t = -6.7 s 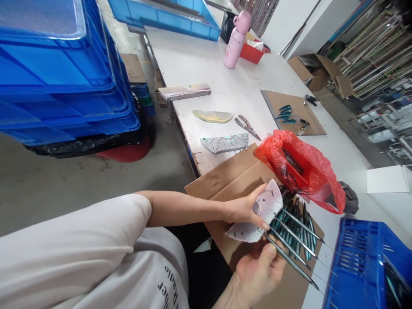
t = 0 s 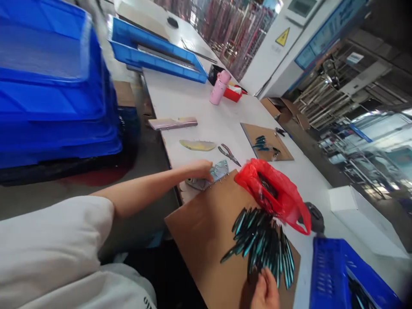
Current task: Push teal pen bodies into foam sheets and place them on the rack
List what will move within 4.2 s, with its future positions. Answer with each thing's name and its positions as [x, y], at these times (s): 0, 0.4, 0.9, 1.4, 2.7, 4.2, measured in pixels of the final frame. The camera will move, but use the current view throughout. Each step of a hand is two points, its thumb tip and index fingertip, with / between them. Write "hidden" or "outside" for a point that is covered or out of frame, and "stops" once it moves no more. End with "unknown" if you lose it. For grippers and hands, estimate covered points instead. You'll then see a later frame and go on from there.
green and silver foam sheet: [210, 175] [211, 175] [216, 194] [230, 257] [232, 263] [232, 263]
left hand: [213, 182]/[210, 171] [215, 181]/[211, 174] [221, 179]/[221, 187] [243, 246]/[241, 248] [245, 258]/[239, 251] [245, 261]/[238, 248]
right hand: [261, 267]/[264, 262] [250, 260]/[259, 256] [265, 255]/[273, 248] unknown

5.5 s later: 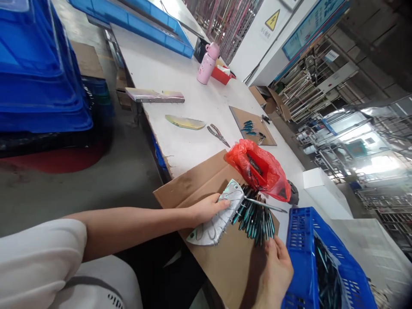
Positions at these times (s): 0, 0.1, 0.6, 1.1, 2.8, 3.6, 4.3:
teal pen body: [265, 204] [264, 200] [265, 219] [265, 213] [264, 224] [263, 225] [261, 223]
teal pen body: hidden hidden hidden [280, 258] hidden [261, 240] [254, 232]
left hand: [230, 202]/[227, 207] [229, 199]/[227, 205] [232, 209]/[226, 209] [232, 207]/[227, 208] [232, 216]/[227, 211] [233, 217]/[227, 210] [231, 219]/[228, 211]
right hand: [267, 240]/[271, 235] [264, 240]/[268, 237] [262, 238]/[264, 233] [274, 258]/[279, 255] unknown

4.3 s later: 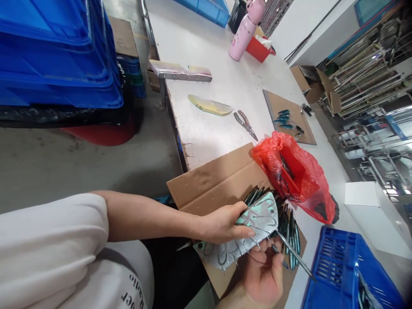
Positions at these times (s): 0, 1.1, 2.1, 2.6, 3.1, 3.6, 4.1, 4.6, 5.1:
teal pen body: [295, 255] [296, 254] [295, 255] [294, 254] [294, 253] [291, 246] [291, 248] [291, 248] [295, 246]
teal pen body: [279, 255] [285, 264] [273, 246] [277, 253] [277, 252] [283, 261] [286, 263] [286, 264] [289, 265]
right hand: [281, 252]/[280, 244] [281, 257]/[284, 248] [280, 250]/[278, 238] [282, 252]/[278, 243] [282, 252]/[279, 246] [277, 252]/[281, 244] [276, 251]/[280, 244] [274, 250]/[278, 242] [276, 246]/[283, 239]

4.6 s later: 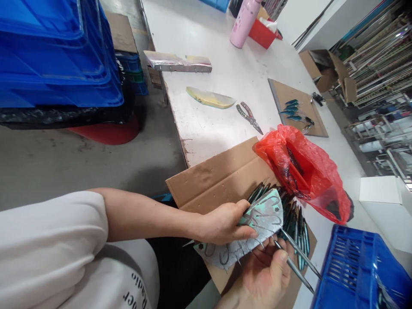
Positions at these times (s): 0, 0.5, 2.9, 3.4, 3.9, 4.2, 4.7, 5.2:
teal pen body: [301, 252] [305, 250] [309, 242] [308, 242] [304, 239] [307, 242] stops
teal pen body: [294, 268] [298, 269] [301, 257] stops
teal pen body: hidden hidden [284, 259] [283, 258] [289, 269] [281, 254] [278, 252] [283, 259]
left hand: [257, 238]/[249, 218] [258, 233]/[249, 217] [257, 219]/[252, 212] stops
right hand: [281, 252]/[285, 243] [283, 247]/[290, 240] [278, 253]/[283, 242] [276, 255]/[284, 246] [276, 255]/[289, 256] [275, 251]/[282, 248] [275, 251]/[279, 244] [276, 256]/[284, 252]

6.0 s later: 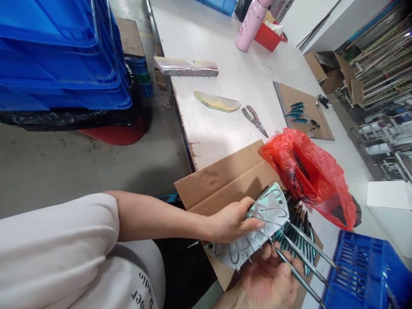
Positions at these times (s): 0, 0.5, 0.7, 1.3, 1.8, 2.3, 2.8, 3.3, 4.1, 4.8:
teal pen body: [299, 277] [299, 278] [299, 279] [299, 280] [289, 263] [281, 256] [280, 256] [282, 256] [292, 271] [280, 255]
left hand: [264, 226]/[257, 215] [265, 225]/[258, 216] [264, 226]/[258, 217] [264, 225]/[258, 216] [265, 228]/[259, 217] [265, 230]/[258, 217] [265, 232]/[259, 218] [265, 232]/[259, 217] [264, 232]/[259, 218] [265, 236]/[259, 219]

